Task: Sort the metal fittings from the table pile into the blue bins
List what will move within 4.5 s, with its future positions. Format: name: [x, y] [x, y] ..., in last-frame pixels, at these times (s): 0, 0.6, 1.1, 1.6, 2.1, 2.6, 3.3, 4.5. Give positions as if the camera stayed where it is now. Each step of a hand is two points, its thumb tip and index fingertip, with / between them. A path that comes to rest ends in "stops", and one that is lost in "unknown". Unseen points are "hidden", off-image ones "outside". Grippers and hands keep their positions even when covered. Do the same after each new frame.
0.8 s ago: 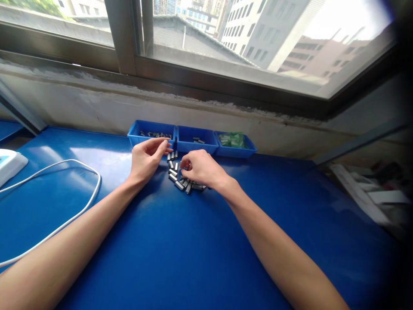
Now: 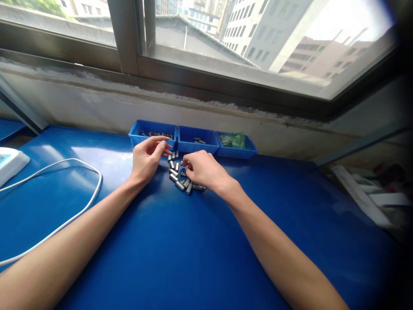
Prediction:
small silver metal fitting: hidden hidden [186, 154] [182, 153] [179, 150] [164, 136] hidden hidden
left hand: [168, 140]/[170, 138] [167, 142]/[171, 141] [174, 148]/[177, 147] [185, 156]/[182, 149] [182, 152]/[179, 149] [165, 138]/[161, 135] [167, 137]/[164, 133] [185, 157]/[187, 150]
right hand: [190, 169]/[184, 168] [190, 169]/[181, 168] [187, 151]/[188, 146] [185, 151]/[190, 142] [185, 147]/[189, 143] [191, 161]/[186, 159] [187, 174]/[180, 174] [186, 155]/[189, 152]

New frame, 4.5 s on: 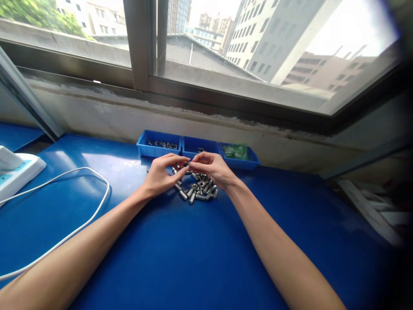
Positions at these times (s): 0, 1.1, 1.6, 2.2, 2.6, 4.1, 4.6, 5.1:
small silver metal fitting: [188, 165] hidden hidden [173, 148] [167, 142] hidden hidden hidden
left hand: [190, 167]/[191, 160] [158, 168]/[157, 164] [167, 168]/[172, 164] [176, 152]/[173, 145] [171, 143]/[167, 140] [188, 174]/[191, 167] stops
right hand: [190, 165]/[193, 163] [190, 159]/[191, 160] [190, 159]/[191, 160] [191, 162]/[191, 162] [191, 171]/[189, 167] [217, 147]/[218, 147] [218, 178]/[213, 176] [205, 175]/[196, 167]

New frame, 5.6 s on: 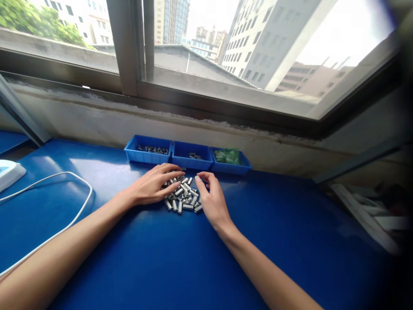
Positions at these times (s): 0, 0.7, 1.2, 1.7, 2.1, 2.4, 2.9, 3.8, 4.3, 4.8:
small silver metal fitting: hidden hidden hidden hidden hidden [181, 175] [180, 178] [157, 152] [153, 148] [159, 151]
left hand: [179, 184]/[186, 175] [177, 181]/[182, 176] [171, 186]/[174, 187] [169, 182]/[175, 183] [168, 182]/[176, 182] [176, 183]/[181, 177] [177, 180]/[179, 177] [159, 154]/[156, 160] [157, 150]/[157, 156] [161, 154]/[161, 160]
right hand: [198, 175]/[197, 172] [198, 160]/[193, 169] [185, 182]/[185, 182] [178, 185]/[176, 185] [180, 185]/[176, 185] [184, 177]/[183, 175] [184, 177]/[183, 175] [181, 183]/[175, 180] [175, 190]/[168, 186] [173, 190]/[170, 187]

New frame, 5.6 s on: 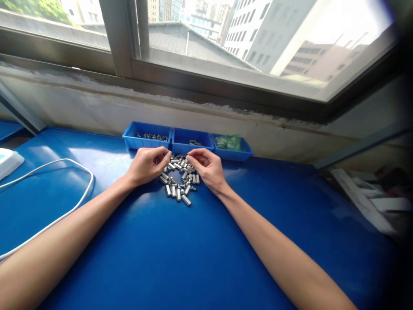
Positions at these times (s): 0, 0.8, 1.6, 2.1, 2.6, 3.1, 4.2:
small silver metal fitting: hidden hidden hidden [177, 170] [183, 160] [180, 166] [158, 135]
left hand: [172, 154]/[168, 160] [172, 165]/[178, 164] [172, 154]/[172, 158] [171, 156]/[173, 160] [177, 163]/[180, 157] [181, 169]/[174, 172] [161, 138]/[164, 147]
right hand: [187, 157]/[188, 155] [200, 151]/[204, 140] [176, 177]/[172, 173] [178, 171]/[177, 170] [184, 163]/[188, 158] [181, 166]/[185, 164] [176, 175]/[175, 176]

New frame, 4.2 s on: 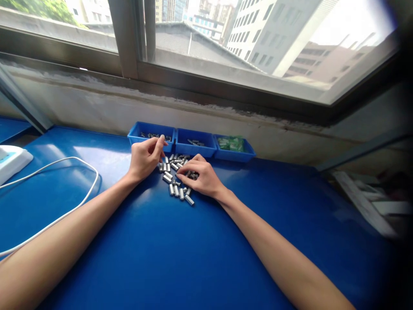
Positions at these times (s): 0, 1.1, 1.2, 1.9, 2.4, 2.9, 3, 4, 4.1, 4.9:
small silver metal fitting: hidden [187, 162] [186, 162] [156, 134] hidden hidden hidden hidden hidden hidden
small silver metal fitting: hidden hidden hidden hidden [185, 162] [187, 161] [186, 161] [159, 137] [161, 138] hidden
left hand: [165, 139]/[168, 148] [183, 167]/[186, 163] [183, 166]/[184, 164] [159, 134]/[159, 140] [173, 148]/[172, 152] [181, 165]/[185, 156] [181, 167]/[186, 158] [161, 140]/[159, 141] [162, 140]/[160, 141] [168, 148]/[169, 146]
right hand: [179, 176]/[178, 176] [187, 164]/[190, 162] [187, 164]/[189, 162] [183, 176]/[179, 173] [186, 165]/[186, 160] [187, 163]/[192, 156] [187, 164]/[192, 156] [187, 169]/[185, 170] [187, 170]/[185, 171] [181, 173]/[178, 173]

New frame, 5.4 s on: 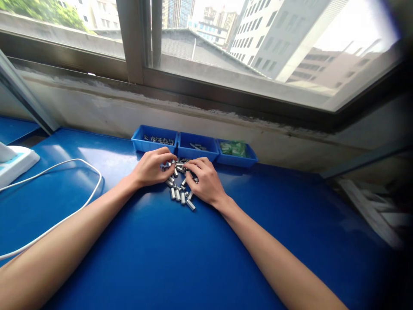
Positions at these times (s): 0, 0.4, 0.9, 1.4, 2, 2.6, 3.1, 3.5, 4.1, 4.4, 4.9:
small silver metal fitting: hidden hidden [186, 170] [187, 168] [164, 139] hidden hidden hidden hidden hidden hidden
small silver metal fitting: hidden hidden hidden hidden hidden hidden hidden [188, 166] [164, 142] [165, 143] hidden
left hand: [174, 164]/[178, 162] [173, 167]/[179, 166] [173, 166]/[180, 165] [184, 172]/[186, 169] [164, 143]/[164, 138] [171, 153]/[176, 149] [174, 159]/[181, 153] [182, 169]/[188, 168] [165, 146]/[165, 143] [166, 146]/[166, 142] [173, 155]/[174, 156]
right hand: [188, 172]/[182, 168] [185, 176]/[179, 172] [187, 172]/[186, 170] [187, 169]/[189, 166] [187, 178]/[184, 175] [187, 178]/[181, 176] [188, 175]/[184, 172] [187, 171]/[202, 168] [181, 186]/[186, 181] [179, 183]/[183, 180] [183, 179]/[182, 179]

